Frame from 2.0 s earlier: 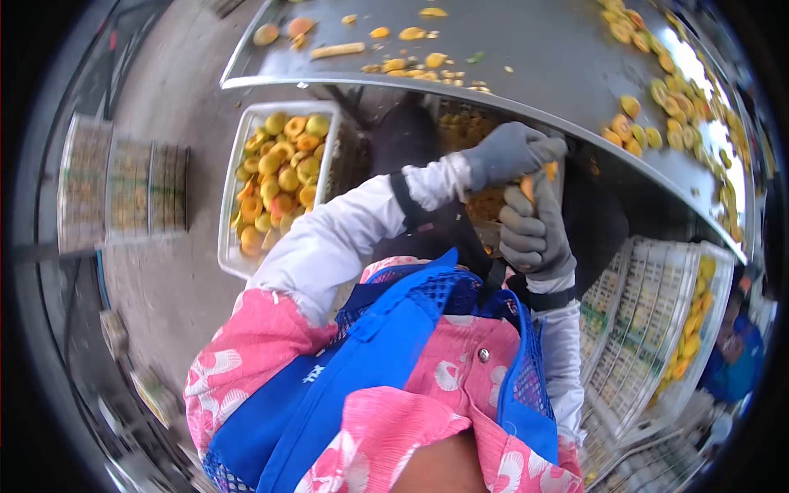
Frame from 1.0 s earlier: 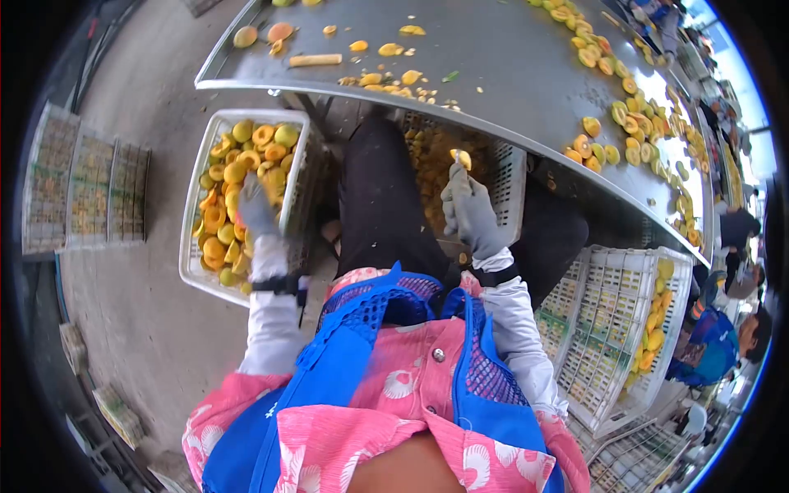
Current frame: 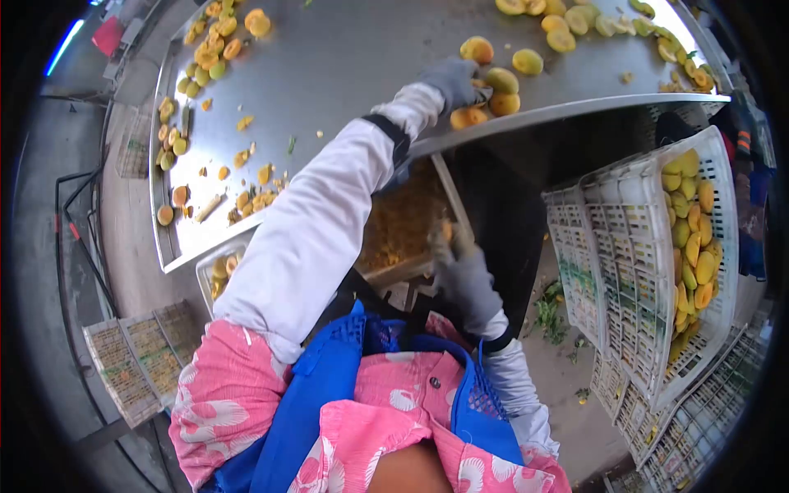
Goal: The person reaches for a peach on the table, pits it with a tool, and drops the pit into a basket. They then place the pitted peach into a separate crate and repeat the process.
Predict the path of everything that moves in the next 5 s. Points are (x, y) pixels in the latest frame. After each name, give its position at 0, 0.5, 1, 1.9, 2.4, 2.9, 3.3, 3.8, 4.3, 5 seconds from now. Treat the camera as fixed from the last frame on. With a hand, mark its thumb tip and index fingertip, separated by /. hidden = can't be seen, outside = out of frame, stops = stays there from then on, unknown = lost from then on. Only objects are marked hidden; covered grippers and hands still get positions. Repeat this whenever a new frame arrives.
pitting tool with wooden handle: (445, 232) (405, 221) (348, 271) (327, 308) (316, 323) (375, 263) (379, 260) (463, 215) (401, 214) (334, 295)
orange peach half: (477, 88) (383, 194) (305, 271) (290, 306) (303, 298) (244, 313) hidden hidden hidden hidden
orange peach half: (476, 51) (476, 51) (476, 51) (476, 51) (476, 51) (476, 51) (476, 51) (481, 56) (379, 191) (330, 254)
left hand: (486, 96)/(474, 68) (406, 199)/(410, 161) (305, 246)/(329, 234) (269, 262)/(314, 277) (301, 255)/(333, 278) (255, 293)/(256, 290) (242, 252)/(236, 242) (478, 67)/(488, 40) (386, 198)/(379, 169) (288, 237)/(336, 226)
right hand: (433, 236)/(436, 236) (393, 227)/(391, 235) (331, 280)/(345, 272) (309, 315)/(324, 316) (314, 299)/(323, 338) (358, 267)/(375, 275) (367, 263)/(375, 279) (449, 214)/(444, 231) (387, 222)/(390, 237) (317, 290)/(328, 307)

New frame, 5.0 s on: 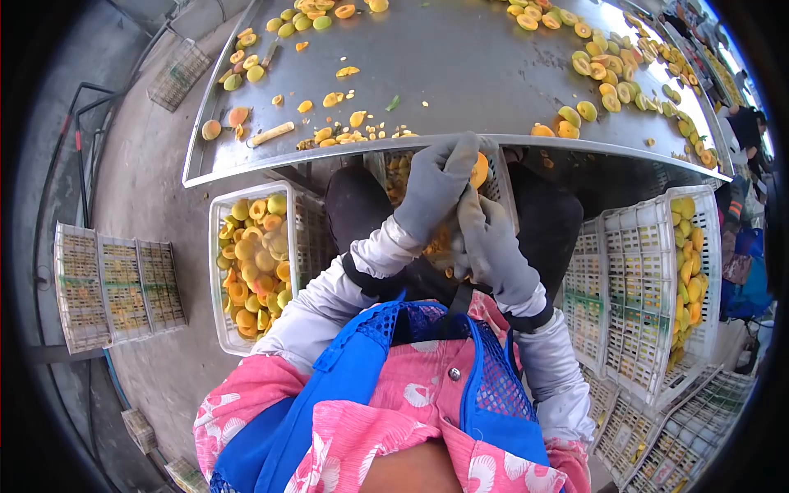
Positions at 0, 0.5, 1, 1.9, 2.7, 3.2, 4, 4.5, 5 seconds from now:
pitting tool with wooden handle: (475, 201) (454, 212) (456, 204) (519, 194) (543, 199) (559, 165) (510, 177) (495, 196) (467, 215)
orange peach half: (476, 169) (471, 181) (250, 248) hidden hidden hidden hidden hidden hidden
orange peach piece: (542, 131) (542, 131) (542, 131) (522, 108) hidden hidden hidden hidden hidden
yellow-green peach half: (570, 116) (570, 116) (570, 116) (570, 116) (570, 116) (548, 118) (510, 148) (509, 162) (251, 244)
left hand: (464, 134)/(490, 148) (468, 150)/(487, 171) (273, 248)/(265, 246) (528, 109)/(537, 106) (569, 114)/(575, 96) (557, 89)/(565, 123) (510, 118)/(526, 129) (508, 127)/(529, 158) (261, 242)/(262, 248)
right hand: (466, 189)/(454, 217) (466, 187)/(454, 231) (457, 200)/(446, 231) (522, 192)/(509, 212) (545, 196)/(524, 212) (552, 165)/(544, 176) (499, 164)/(487, 184) (509, 168)/(495, 213) (476, 194)/(462, 226)

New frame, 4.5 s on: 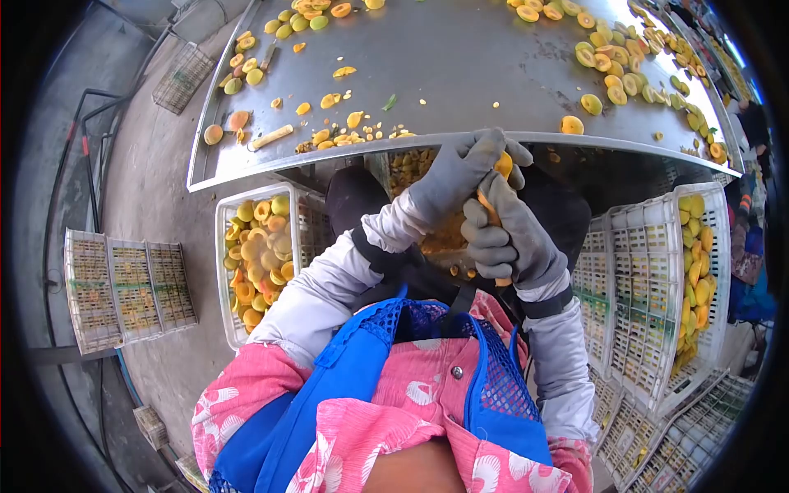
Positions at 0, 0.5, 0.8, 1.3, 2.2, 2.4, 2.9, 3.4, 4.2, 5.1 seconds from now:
pitting tool with wooden handle: (485, 201) (460, 218) (489, 211) (558, 194) (499, 176) (494, 189) (481, 215) (465, 216) (575, 187) (494, 204)
yellow-green peach half: (501, 164) (256, 244) hidden hidden hidden hidden hidden hidden hidden hidden
orange peach half: (571, 126) (571, 126) (571, 126) (569, 129) (497, 147) (492, 158) (499, 181) (275, 232) hidden hidden
yellow-green peach half: (592, 105) (592, 105) (592, 105) (592, 105) (592, 105) (592, 105) (592, 105) (592, 105) (585, 111) (492, 162)
left hand: (497, 128)/(521, 159) (265, 242)/(267, 248) (305, 164)/(298, 151) (569, 127)/(584, 125) (485, 118)/(515, 131) (484, 127)/(509, 143) (505, 155)/(506, 178) (275, 235)/(277, 226) (582, 116)/(591, 108) (487, 141)/(497, 143)
right hand: (499, 171)/(485, 219) (471, 196)/(456, 229) (500, 193)/(482, 224) (567, 181)/(548, 202) (483, 181)/(482, 190) (478, 184)/(466, 206) (494, 189)/(479, 229) (476, 195)/(463, 231) (586, 176)/(565, 196) (479, 190)/(466, 202)

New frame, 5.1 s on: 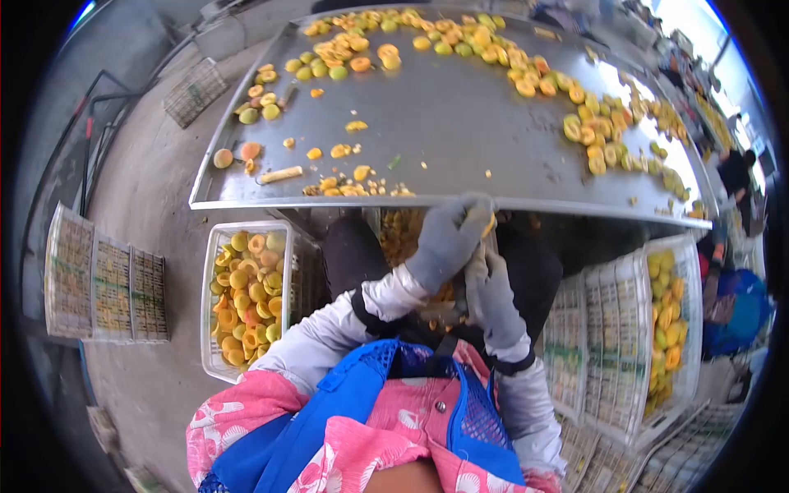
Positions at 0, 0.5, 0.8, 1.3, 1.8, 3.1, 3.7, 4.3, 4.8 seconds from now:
pitting tool with wooden handle: (483, 259) (452, 269) (454, 277) (453, 275) (440, 311) hidden (418, 291) (438, 237) (452, 249)
yellow-green peach half: (486, 223) (468, 235) (474, 249) (414, 231) hidden hidden hidden hidden hidden
red-blushed peach half: (250, 150) (250, 150) (250, 150) (250, 150) (250, 150) (250, 150) (287, 137) (417, 194) (436, 228)
yellow-green peach half: hidden hidden hidden hidden hidden (349, 163) (425, 179) stops
yellow peach half: hidden hidden hidden hidden hidden (358, 139) (465, 151) stops
left hand: (484, 206)/(491, 208) (470, 212)/(483, 229) (483, 230)/(490, 242) (400, 206)/(429, 219) (248, 241)/(247, 239) (349, 133)/(340, 120) (295, 146)/(286, 137) (405, 169)/(440, 188) (429, 200)/(450, 210)
right hand: (472, 246)/(460, 256) (464, 244)/(448, 285) (469, 251)/(450, 289) (459, 258)/(445, 284) (442, 308)/(448, 293) (437, 316)/(432, 304) (409, 293)/(424, 295) (429, 244)/(429, 251) (441, 249)/(441, 259)

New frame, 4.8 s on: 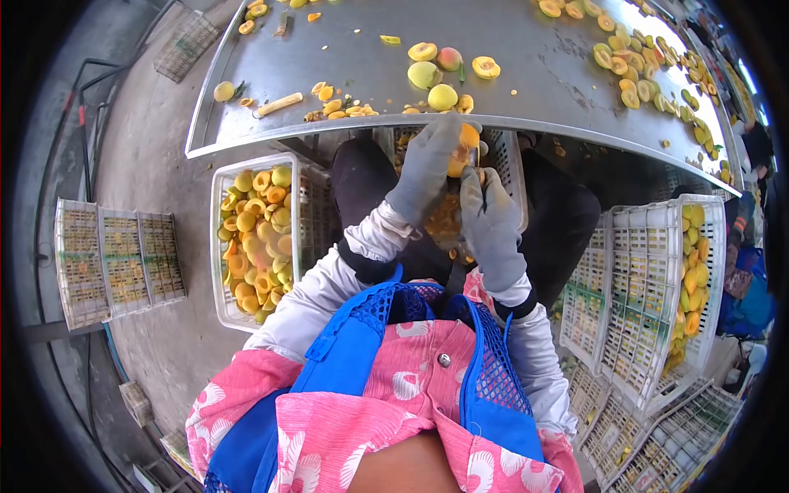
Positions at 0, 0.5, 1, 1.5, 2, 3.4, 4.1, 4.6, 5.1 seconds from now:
pitting tool with wooden handle: (478, 174) (472, 180) (463, 199) (457, 185) (489, 188) (464, 178) (460, 182) (462, 186) (464, 205)
red-blushed peach half: (461, 148) (473, 152) (477, 159) (281, 201) hidden hidden hidden hidden hidden
green peach half: (423, 74) (423, 74) (423, 74) (423, 74) (433, 76) (446, 152) (443, 158) (448, 159) (470, 161)
left hand: (450, 116)/(475, 128) (464, 124)/(482, 134) (466, 125)/(491, 147) (262, 187)/(274, 189) (427, 84)/(440, 62) (442, 126)/(462, 133) (440, 133)/(458, 136) (444, 132)/(461, 130) (476, 127)/(490, 159)
right hand: (466, 174)/(466, 186) (454, 180)/(469, 187) (473, 170)/(457, 214) (461, 169)/(446, 202) (486, 186)/(468, 203) (452, 182)/(462, 183) (447, 188)/(460, 191) (442, 192)/(457, 196) (476, 169)/(464, 223)

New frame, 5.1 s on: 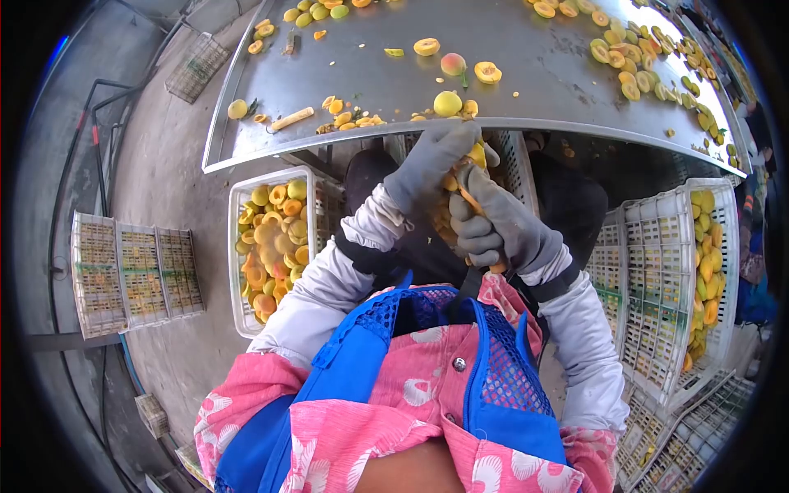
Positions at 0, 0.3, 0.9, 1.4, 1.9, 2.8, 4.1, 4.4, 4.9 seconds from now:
pitting tool with wooden handle: (469, 197) (470, 201) (478, 197) (501, 177) (478, 136) (465, 173) (488, 166) (516, 141) (497, 183)
green peach half: (472, 157) (478, 163) (383, 177) hidden hidden hidden hidden hidden hidden
yellow-green peach half: (448, 104) (448, 104) (448, 104) (457, 102) (463, 115) (464, 151) (478, 141) (464, 156) (486, 156)
left hand: (475, 124)/(492, 154) (481, 134)/(493, 158) (365, 150)/(390, 154) (471, 99)/(456, 83) (480, 111)/(477, 95) (457, 109)/(478, 124) (475, 107)/(499, 114) (472, 136)/(473, 109) (490, 151)/(495, 125)
right hand: (477, 162)/(470, 216) (479, 169)/(469, 216) (486, 168)/(470, 203) (502, 173)/(486, 201) (471, 139)/(463, 156) (443, 174)/(451, 178) (471, 164)/(468, 181) (496, 149)/(497, 168) (488, 186)/(487, 199)

